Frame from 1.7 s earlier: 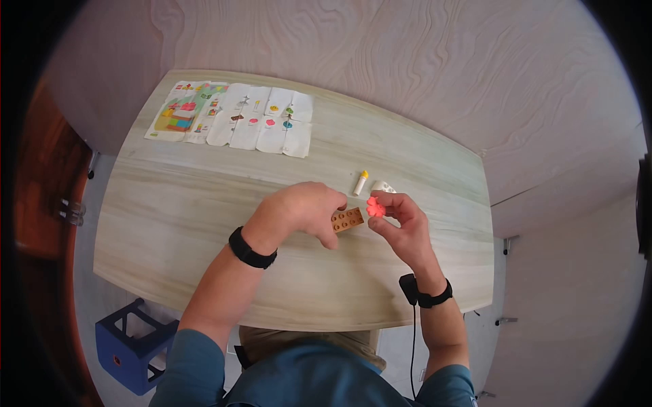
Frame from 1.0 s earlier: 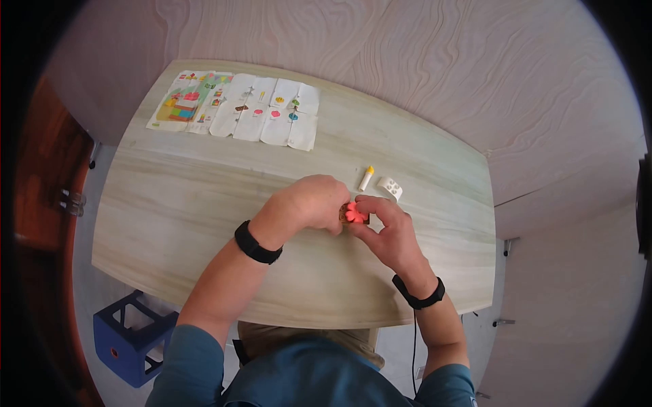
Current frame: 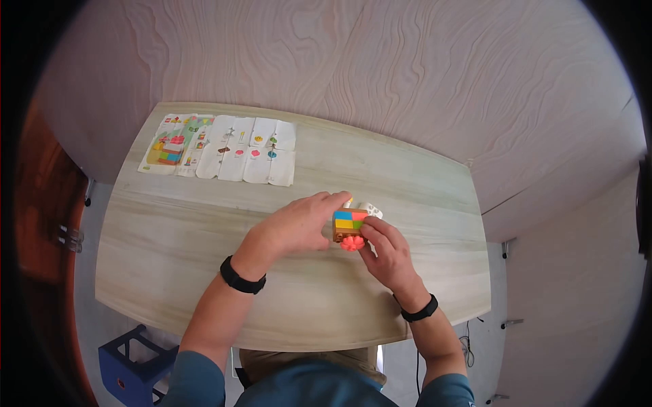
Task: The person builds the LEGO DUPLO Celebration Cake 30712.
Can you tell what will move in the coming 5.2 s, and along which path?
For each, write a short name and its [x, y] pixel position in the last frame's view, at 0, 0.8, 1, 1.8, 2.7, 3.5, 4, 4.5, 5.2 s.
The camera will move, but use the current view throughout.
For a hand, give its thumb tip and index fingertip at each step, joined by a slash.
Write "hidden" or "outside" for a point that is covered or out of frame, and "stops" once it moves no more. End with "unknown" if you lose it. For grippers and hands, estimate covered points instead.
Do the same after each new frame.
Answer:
coral pink flower piece: [352, 243] [390, 181] stops
multicolored brick stack with brown top: [349, 224] [382, 189] stops
white toy candle with yellow flame: [348, 202] [348, 202] [348, 202] [348, 202] [354, 228] [337, 237] [341, 239] [414, 204] [404, 196]
white curved brick: [372, 211] [372, 211] [372, 211] [336, 241] [333, 242] [328, 241] [330, 242] [406, 208] [398, 201]
left hand: [324, 241]/[346, 196] [316, 242]/[322, 215] unknown
right hand: [361, 239]/[364, 226] [392, 195]/[394, 179] [398, 203]/[403, 189] [347, 249]/[342, 232] [348, 232]/[346, 219] [331, 240]/[336, 235] [341, 253]/[337, 234] [411, 217]/[413, 206] [404, 210]/[403, 197]

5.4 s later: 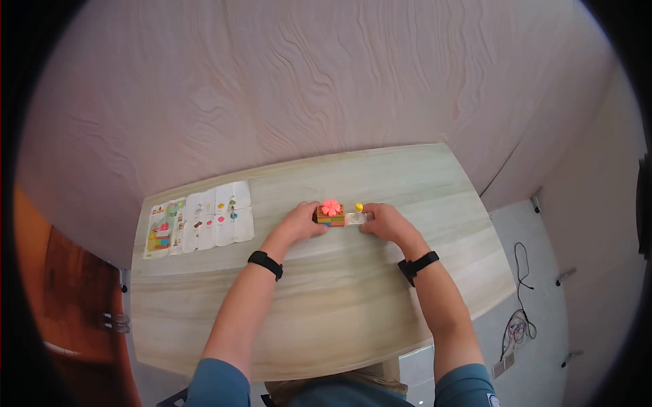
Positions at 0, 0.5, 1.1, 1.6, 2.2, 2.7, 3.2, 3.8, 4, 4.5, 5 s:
coral pink flower piece: [330, 207] [297, 250] [283, 272] [282, 261] [284, 256] [284, 252] [284, 239] stops
multicolored brick stack with brown top: [330, 217] [300, 258] [286, 279] [285, 269] [286, 265] [286, 260] [286, 248] stops
white toy candle with yellow flame: [359, 211] [329, 252] [314, 271] [314, 259] [315, 238] [313, 223] [312, 222] [312, 232] stops
white curved brick: [356, 219] [328, 259] [313, 277] [313, 266] [313, 246] [312, 231] [312, 230] [311, 239] stops
left hand: [326, 227]/[321, 205] [299, 272]/[293, 248] [288, 288]/[277, 263] [292, 281]/[276, 255] [287, 274]/[274, 255] [285, 270]/[274, 251] [285, 258]/[273, 242] [284, 258]/[272, 237] [282, 261]/[265, 234] [278, 270]/[260, 238] [279, 270]/[262, 237]
right hand: [363, 225]/[364, 214] [336, 265]/[337, 251] [320, 285]/[321, 267] [322, 274]/[321, 255] [318, 256]/[319, 233] [318, 241]/[323, 214] [318, 240]/[317, 215] [317, 247]/[316, 220] [338, 264]/[336, 236] [378, 383]/[394, 366] [401, 398]/[399, 394]

